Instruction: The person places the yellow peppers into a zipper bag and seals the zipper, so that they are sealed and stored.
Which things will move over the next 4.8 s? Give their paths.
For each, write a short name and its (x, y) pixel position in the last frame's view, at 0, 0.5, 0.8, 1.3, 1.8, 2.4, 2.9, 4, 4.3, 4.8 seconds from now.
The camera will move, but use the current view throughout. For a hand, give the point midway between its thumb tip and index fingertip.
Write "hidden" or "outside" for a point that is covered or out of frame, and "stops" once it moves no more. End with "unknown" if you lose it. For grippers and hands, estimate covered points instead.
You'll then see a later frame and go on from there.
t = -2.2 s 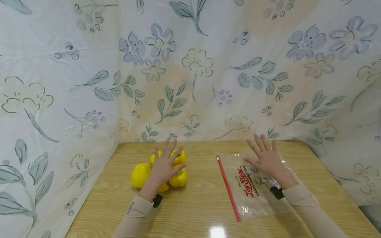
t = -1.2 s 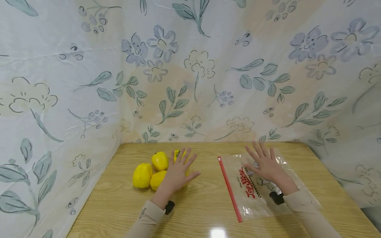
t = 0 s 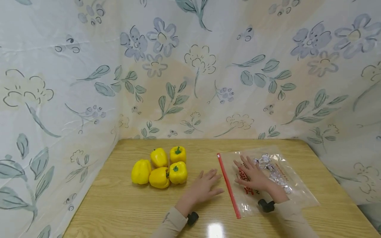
right hand: (237, 171) (233, 177) (232, 180) (230, 179) (228, 177) (226, 176) (226, 176) (228, 170) (230, 168) (232, 165)

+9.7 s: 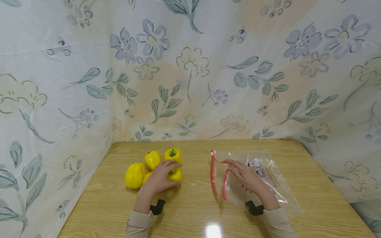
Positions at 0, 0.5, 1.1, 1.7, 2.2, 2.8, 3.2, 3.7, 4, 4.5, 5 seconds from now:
yellow bell pepper: (174, 175) (175, 175) (181, 174) (188, 174) (195, 175) (205, 177) (211, 180) (214, 182) (219, 184) (223, 184) (225, 186)
left hand: (182, 175) (181, 175) (186, 174) (192, 173) (199, 173) (206, 175) (210, 177) (213, 180) (213, 181) (214, 183) (216, 185)

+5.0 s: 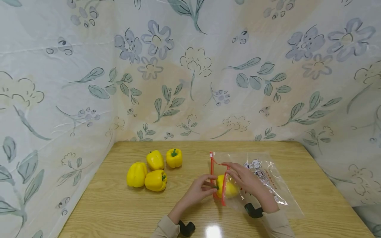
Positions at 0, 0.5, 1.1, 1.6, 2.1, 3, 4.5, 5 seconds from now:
yellow bell pepper: (227, 186) (230, 187) (234, 190) stops
left hand: (219, 185) (221, 186) (224, 186) (225, 186) (220, 184) (202, 170) (183, 155) (180, 156)

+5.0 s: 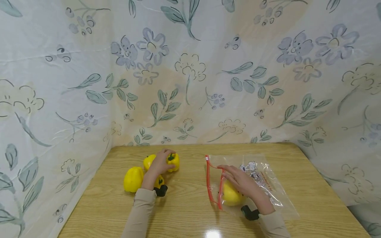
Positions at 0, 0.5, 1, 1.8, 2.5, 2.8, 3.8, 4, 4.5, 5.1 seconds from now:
yellow bell pepper: (172, 162) (173, 162) (176, 164) (186, 166) (199, 172) (203, 174) (209, 175) stops
left hand: (176, 159) (175, 160) (178, 162) (186, 166) (197, 172) (201, 174) (206, 175) (207, 176) stops

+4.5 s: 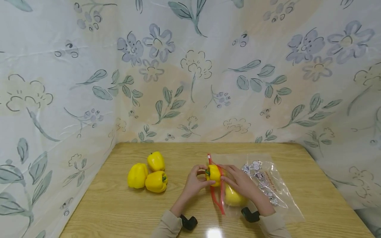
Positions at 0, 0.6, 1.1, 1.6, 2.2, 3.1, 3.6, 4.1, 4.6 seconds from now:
yellow bell pepper: (215, 176) (215, 176) (216, 176) (217, 177) (218, 177) (222, 176) (223, 175) stops

